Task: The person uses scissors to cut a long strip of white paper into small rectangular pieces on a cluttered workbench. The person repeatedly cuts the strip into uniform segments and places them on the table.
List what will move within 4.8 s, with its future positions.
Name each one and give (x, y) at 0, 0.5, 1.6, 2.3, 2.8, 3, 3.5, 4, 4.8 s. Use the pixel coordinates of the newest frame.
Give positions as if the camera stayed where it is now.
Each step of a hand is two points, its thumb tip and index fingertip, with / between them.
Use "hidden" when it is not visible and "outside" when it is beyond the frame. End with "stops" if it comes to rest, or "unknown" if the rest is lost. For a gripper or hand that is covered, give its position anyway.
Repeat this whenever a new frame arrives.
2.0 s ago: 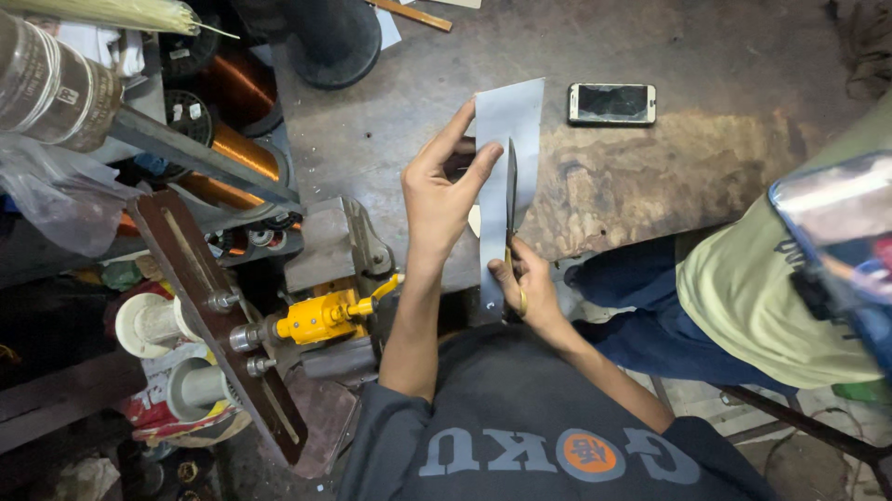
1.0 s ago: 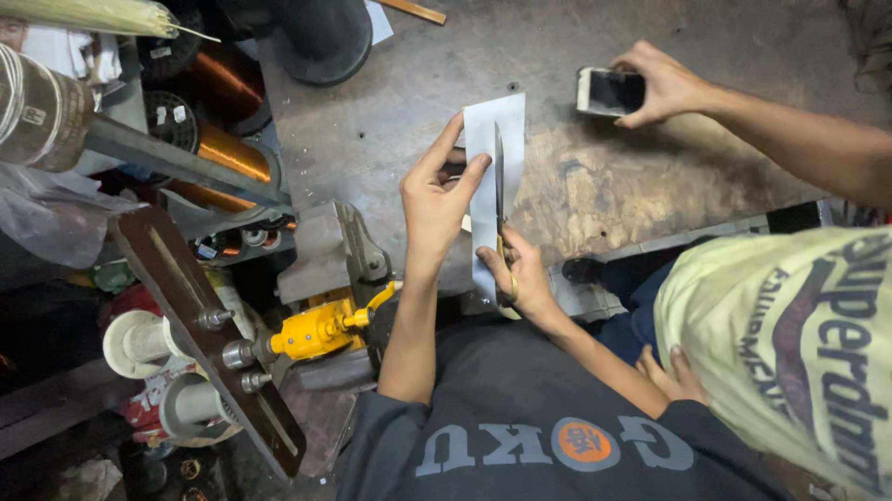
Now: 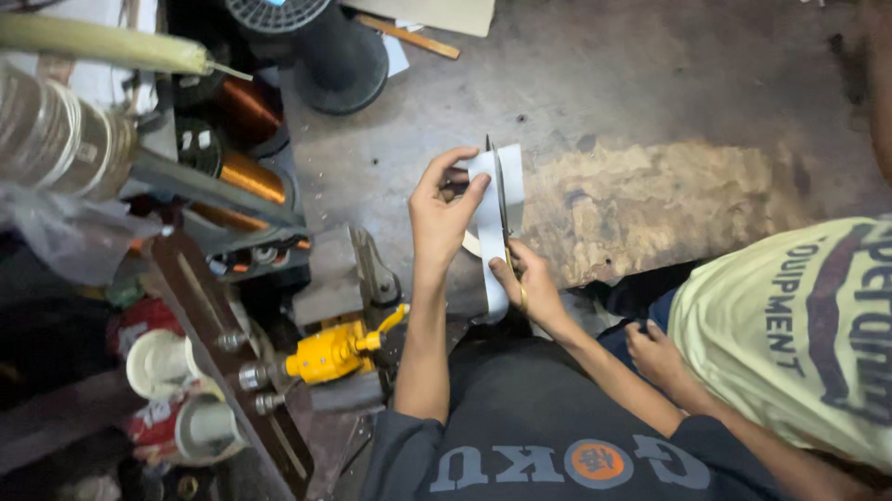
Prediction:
large scissors with brass handles: (505, 230) (513, 196) (495, 171) (587, 93) (578, 73) (584, 81) (550, 199) (523, 169) (540, 158)
long white paper strip: (489, 227) (500, 206) (489, 207) (532, 138) (521, 136) (524, 134) (516, 123) (514, 145) (514, 158)
curled white paper strip: (513, 181) (525, 159) (514, 182) stops
left hand: (486, 182)/(473, 155) (498, 154)/(488, 128) (470, 146)/(466, 140) (544, 139)/(530, 130) (516, 150)/(515, 151) (519, 143)/(519, 144) (506, 123)/(504, 139) (508, 143)/(504, 154) (512, 158)/(510, 161)
right hand: (492, 263)/(490, 246) (495, 227)/(495, 215) (489, 196)/(484, 193) (560, 139)/(562, 103) (548, 126)/(554, 97) (553, 128)/(561, 103) (551, 219)/(537, 206) (522, 195)/(511, 182) (529, 184)/(531, 165)

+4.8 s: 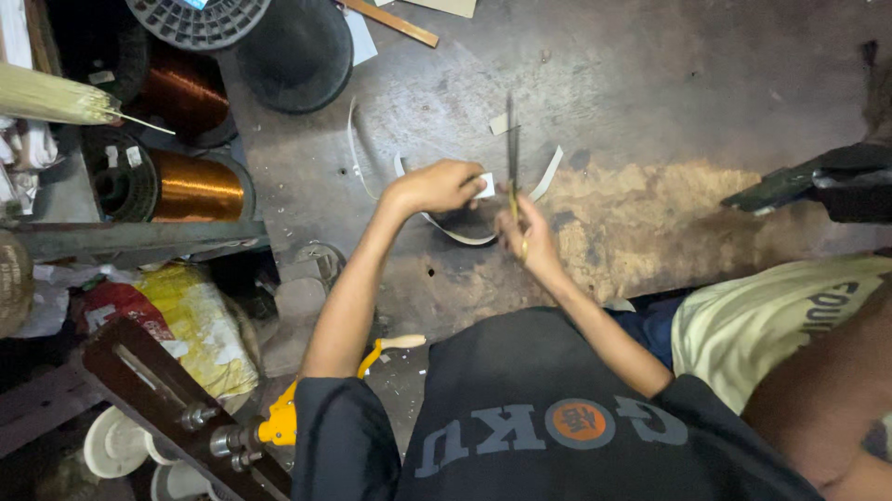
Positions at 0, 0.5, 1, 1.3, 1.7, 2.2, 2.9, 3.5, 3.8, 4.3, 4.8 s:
large scissors with brass handles: (513, 184) (565, 132) (517, 208) (509, 193) (506, 194) (534, 171) (560, 191) (509, 193) (509, 197) (506, 198) (519, 189)
long white paper strip: (484, 185) (508, 179) (506, 159) (508, 164) (508, 168) (495, 186) (504, 155) (508, 163) (505, 166) (503, 167) (495, 170)
left hand: (482, 188)/(480, 185) (495, 182)/(487, 187) (495, 165)/(492, 175) (499, 169)/(491, 179) (497, 172)/(490, 184) (485, 190)/(483, 194) (493, 161)/(495, 171) (501, 165)/(495, 176) (496, 174)/(488, 178) (496, 177)/(484, 183) (497, 185)/(491, 163)
right hand: (499, 216)/(503, 189) (534, 173)/(548, 136) (515, 247)/(507, 219) (503, 232)/(498, 205) (495, 230)/(493, 206) (509, 206)/(520, 178) (543, 224)/(549, 193) (506, 233)/(504, 203) (504, 236)/(503, 204) (499, 234)/(502, 201) (505, 216)/(512, 184)

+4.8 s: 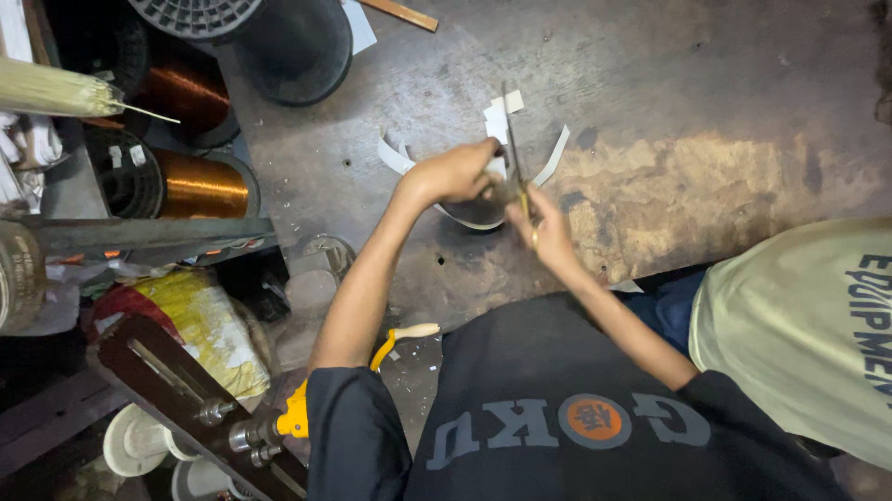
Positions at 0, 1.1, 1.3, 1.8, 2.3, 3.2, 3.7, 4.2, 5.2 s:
large scissors with brass handles: (520, 184) (549, 190) (515, 191) (510, 176) (531, 153) (512, 201) (501, 175) (541, 133) (496, 185)
long white paper strip: (495, 166) (501, 135) (501, 141) (502, 146) (498, 162) (490, 138) (480, 149) (498, 171) (483, 148)
left hand: (497, 180)/(491, 159) (501, 143)/(497, 151) (500, 150)/(498, 153) (502, 151)/(499, 155) (493, 179)/(496, 173) (490, 144)/(488, 156) (487, 153)/(481, 162) (495, 183)/(500, 175) (484, 154)/(487, 151)
right hand: (506, 211)/(513, 179) (551, 210)/(535, 210) (520, 235)/(506, 227) (504, 218)/(499, 187) (509, 188)/(519, 156) (520, 237)/(506, 231) (494, 218)/(492, 185) (513, 173)/(523, 138) (497, 224)/(492, 195)

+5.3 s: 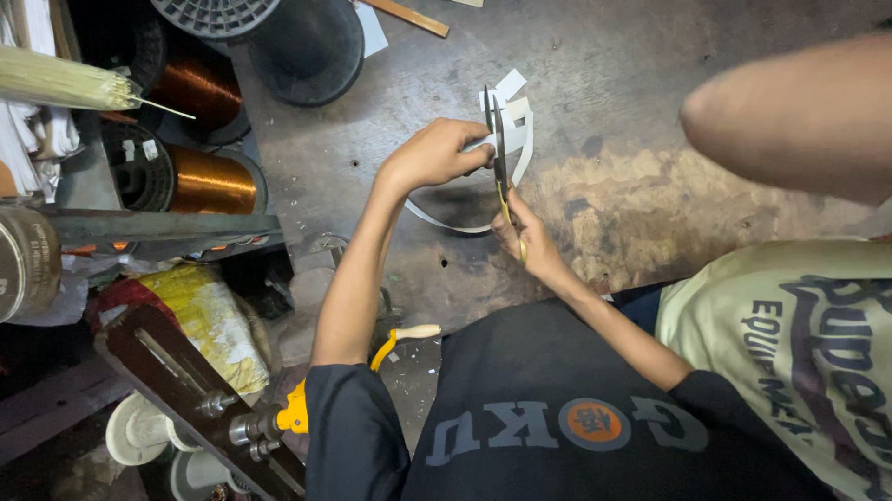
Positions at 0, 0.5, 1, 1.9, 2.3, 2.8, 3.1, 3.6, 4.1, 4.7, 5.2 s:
large scissors with brass handles: (502, 181) (527, 164) (563, 128) (503, 190) (539, 146) (534, 193) (504, 193) (503, 195) (503, 196) (527, 178) (552, 140)
long white paper strip: (488, 143) (492, 163) (497, 157) (491, 161) (500, 183) (479, 152) (488, 158) (487, 166) (489, 166) (490, 175) (492, 150)
left hand: (490, 151)/(489, 149) (494, 176)/(496, 159) (492, 165)/(493, 166) (492, 172)/(486, 175) (500, 198)/(500, 160) (478, 161)/(482, 166) (489, 164)/(487, 168) (488, 173)/(488, 176) (488, 173)/(487, 178) (486, 183)/(491, 166) (488, 152)/(490, 138)
right hand: (497, 222)/(498, 189) (508, 197)/(515, 166) (543, 167)/(546, 149) (493, 231)/(501, 193) (516, 177)/(529, 142) (533, 220)/(523, 214) (508, 234)/(502, 212) (500, 234)/(494, 206) (499, 235)/(498, 202) (507, 208)/(516, 177) (531, 178)/(545, 142)

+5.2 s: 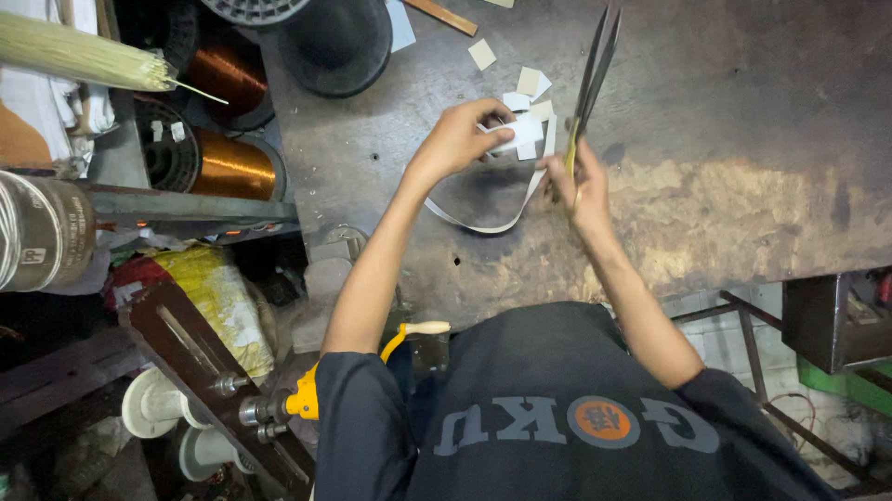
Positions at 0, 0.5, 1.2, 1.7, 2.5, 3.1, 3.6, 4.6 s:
large scissors with brass handles: (576, 128) (529, 167) (525, 131) (526, 128) (511, 136) (529, 157) (553, 190) (544, 220)
long white paper strip: (513, 134) (524, 83) (518, 98) (518, 100) (478, 93) hidden hidden hidden
curled white paper strip: (495, 230) (495, 230) (495, 230) (495, 230) (495, 230) (495, 230) (500, 222) (450, 202)
left hand: (509, 135)/(512, 121) (512, 87)/(507, 70) (518, 98)/(512, 83) (518, 100)/(514, 89) (482, 99)/(476, 80) (278, 155)/(258, 138) (393, 184)/(398, 185) (429, 238)/(451, 239)
right hand: (550, 166)/(567, 130) (529, 206)/(524, 177) (520, 173)/(519, 142) (518, 170)/(524, 133) (503, 176)/(510, 141) (520, 192)/(526, 166) (522, 212)/(540, 174) (555, 288)/(529, 216)

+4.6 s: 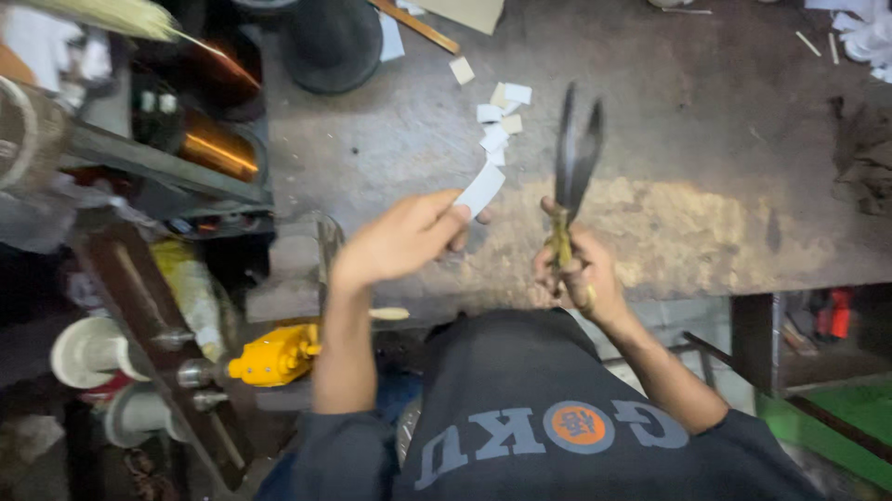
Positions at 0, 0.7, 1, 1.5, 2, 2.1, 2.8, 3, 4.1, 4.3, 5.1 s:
large scissors with brass handles: (564, 212) (510, 233) (517, 221) (517, 228) (551, 181) (559, 178) (532, 217) (535, 207) (583, 185) (538, 231) (528, 218)
curled white paper strip: (477, 195) (494, 196) (507, 196) (508, 202) (519, 220) (519, 219) (519, 176) (524, 181) (525, 193) (522, 185) (513, 191)
left hand: (466, 208)/(482, 217) (493, 194)/(492, 213) (506, 192)/(501, 210) (507, 194)/(503, 213) (519, 223)/(512, 205) (515, 221)/(509, 211) (517, 176)/(510, 174) (520, 182)/(515, 182) (516, 195)/(512, 195) (514, 184)/(511, 187) (515, 190)/(503, 194)
right hand: (573, 268)/(548, 212) (515, 281)/(504, 244) (515, 270)/(511, 237) (505, 268)/(508, 242) (527, 216)/(547, 170) (533, 210)/(556, 163) (530, 262)/(521, 228) (529, 250)/(524, 207) (560, 213)/(565, 191) (539, 262)/(526, 239) (510, 257)/(518, 226)

